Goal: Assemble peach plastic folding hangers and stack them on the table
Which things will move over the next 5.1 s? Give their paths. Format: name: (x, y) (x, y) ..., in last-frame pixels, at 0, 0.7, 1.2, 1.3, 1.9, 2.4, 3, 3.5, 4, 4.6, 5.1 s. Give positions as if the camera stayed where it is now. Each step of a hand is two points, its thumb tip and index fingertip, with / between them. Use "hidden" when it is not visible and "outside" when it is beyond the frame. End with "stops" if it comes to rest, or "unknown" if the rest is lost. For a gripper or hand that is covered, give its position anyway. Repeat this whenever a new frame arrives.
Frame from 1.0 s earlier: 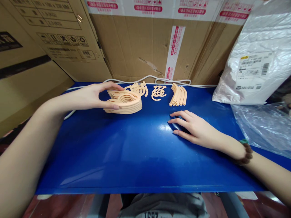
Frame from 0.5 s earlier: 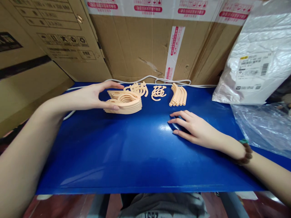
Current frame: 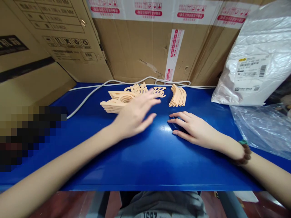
small peach hanger end clip: (130, 88) (130, 88) (130, 88) (130, 88) (131, 89) (131, 89) (146, 79) (167, 122) (163, 120) (162, 119) (163, 117)
small peach hanger end clip: hidden hidden hidden hidden hidden hidden (139, 89) (139, 89) (140, 89) (153, 84) (167, 127)
left hand: (154, 114)/(161, 102) (160, 129)/(164, 117) (160, 133)/(164, 117) (160, 132)/(163, 117) (160, 132)/(163, 117) (160, 132)/(163, 117) (159, 132)/(163, 118) (159, 127)/(160, 124) (157, 123)/(158, 122) (155, 122)/(157, 122) (155, 116)/(160, 124)
right hand: (174, 133)/(168, 123) (174, 132)/(170, 119) (166, 107)/(164, 105) (153, 93)/(149, 92) (137, 89)/(130, 92) (131, 88)/(123, 87) (156, 77)/(155, 79) (172, 124)/(168, 125) (149, 89)/(148, 87) (163, 85)/(164, 84) (180, 125)/(180, 123)

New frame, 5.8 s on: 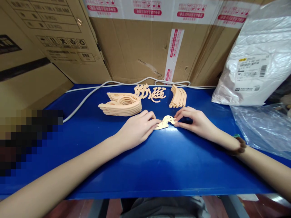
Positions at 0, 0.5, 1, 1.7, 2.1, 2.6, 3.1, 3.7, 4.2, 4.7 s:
peach plastic hanger hook: (155, 96) (155, 96) (155, 96) (153, 95) (155, 88) (167, 131) (164, 139) (162, 137) (159, 131) (169, 124)
curved peach hanger arm: (182, 97) (182, 97) (182, 97) (182, 97) (182, 97) (182, 97) (181, 97) (191, 111) (169, 145) (166, 146)
curved peach hanger arm: (185, 96) (185, 96) (185, 96) (185, 96) (185, 96) (185, 96) (184, 97) (194, 110) (173, 141) (185, 137)
left hand: (157, 125)/(161, 123) (158, 128)/(162, 122) (158, 128)/(162, 121) (158, 127)/(163, 119) (159, 126)/(164, 120) (162, 125)/(164, 115) (161, 131)/(161, 130) (161, 129)/(161, 126) (157, 119)/(159, 117) (156, 118)/(156, 119)
right hand: (175, 124)/(175, 124) (176, 119)/(175, 119) (178, 112)/(176, 111) (154, 90)/(155, 93) (156, 83)/(158, 84) (167, 126)/(171, 132) (185, 97)/(183, 95) (193, 117)/(191, 117) (175, 160)/(167, 154) (163, 122)/(167, 130)

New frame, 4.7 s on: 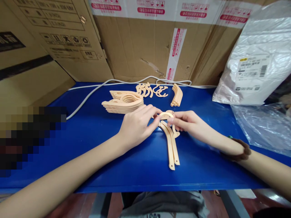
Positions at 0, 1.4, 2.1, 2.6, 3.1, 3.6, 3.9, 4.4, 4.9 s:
peach plastic hanger hook: (172, 121) (177, 115) (177, 111) stops
curved peach hanger arm: (169, 143) (150, 146) (153, 128) (152, 129) (148, 126) (148, 127) (149, 127) (152, 125) (150, 123)
left hand: (159, 115)/(159, 117) (165, 128)/(159, 126) (157, 127)/(155, 128) (159, 129)/(159, 130) (162, 128)/(155, 130) (160, 126)/(160, 121) (161, 125)/(162, 120) (164, 126)/(166, 121) (166, 127)/(167, 122)
right hand: (166, 119)/(169, 128) (181, 111)/(182, 119) (175, 113)/(171, 106) (176, 112)/(174, 104) stops

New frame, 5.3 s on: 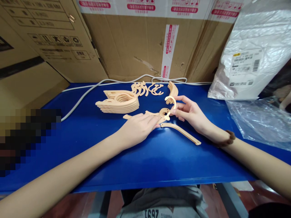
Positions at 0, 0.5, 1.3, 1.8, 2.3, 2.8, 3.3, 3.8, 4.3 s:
peach plastic hanger hook: (173, 107) (174, 106) (172, 108) (171, 105) (159, 102) (159, 103) (162, 108) (160, 107) (160, 106)
curved peach hanger arm: (144, 121) (144, 122) (144, 122) (142, 124) (143, 128) (142, 129) (142, 133) stops
curved peach hanger arm: (181, 130) (181, 130) (181, 130) (181, 130) (179, 127) (178, 125) (179, 121) (178, 122) (178, 123)
left hand: (161, 126)/(161, 119) (160, 127)/(161, 119) (160, 125)/(160, 120) (158, 123)/(162, 118) (161, 118)/(156, 121) (160, 114)/(160, 117) (160, 117)/(162, 118) (159, 119)/(159, 120) (160, 120)/(157, 120)
right hand: (171, 111)/(170, 100) (171, 111)/(170, 98) (170, 112)/(168, 99) (168, 114)/(170, 97) (169, 123)/(172, 124) (169, 124)/(169, 124) (164, 126)/(166, 123) (164, 128)/(164, 125) (163, 128)/(166, 128)

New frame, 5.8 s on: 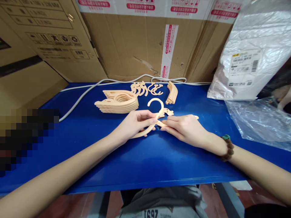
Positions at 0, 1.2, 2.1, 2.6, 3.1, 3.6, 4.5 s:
small peach hanger end clip: (165, 110) (165, 110) (165, 110) (165, 110) (162, 111) (162, 111) (152, 116)
small peach hanger end clip: (158, 115) (158, 115) (158, 115) (158, 115) (162, 115) (161, 116) (153, 119)
peach plastic hanger hook: (161, 107) (162, 107) (161, 106) (169, 111) (171, 111) (173, 113) (173, 115)
curved peach hanger arm: (142, 133) (136, 123) (145, 127) (166, 128) (172, 128) (176, 125) (175, 124)
curved peach hanger arm: (178, 124) (170, 107) (165, 103) (173, 105) (175, 106) (177, 107) (176, 110)
left hand: (160, 120)/(157, 121) (159, 126)/(155, 119) (162, 131)/(160, 121) (157, 125)/(153, 125) (158, 127)/(161, 122) (159, 129)/(161, 115) (153, 120)/(152, 112)
right hand: (162, 128)/(166, 129) (165, 123)/(169, 110) (166, 121)/(165, 115) (174, 112)/(176, 113) (179, 111)/(179, 113) (181, 110)/(180, 113) (179, 112)/(177, 114)

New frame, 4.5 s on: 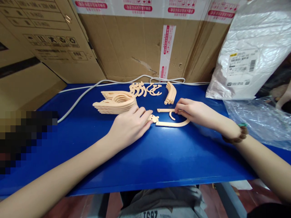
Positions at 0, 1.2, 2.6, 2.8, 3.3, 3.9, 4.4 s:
small peach hanger end clip: (151, 120) (149, 121) (149, 121) (149, 122) (151, 124) stops
curved peach hanger arm: (174, 110) (175, 107) (176, 108) (175, 109) (176, 105) stops
left hand: (152, 120)/(151, 112) (151, 118)/(150, 114) (153, 123)/(147, 125) (153, 124)/(147, 126) (152, 125)/(151, 126) (154, 132)/(150, 131) (154, 130)/(151, 124)
right hand: (177, 112)/(176, 114) (167, 126)/(167, 125) (164, 130)/(165, 128) (165, 130)/(163, 126) (164, 128)/(167, 126) stops

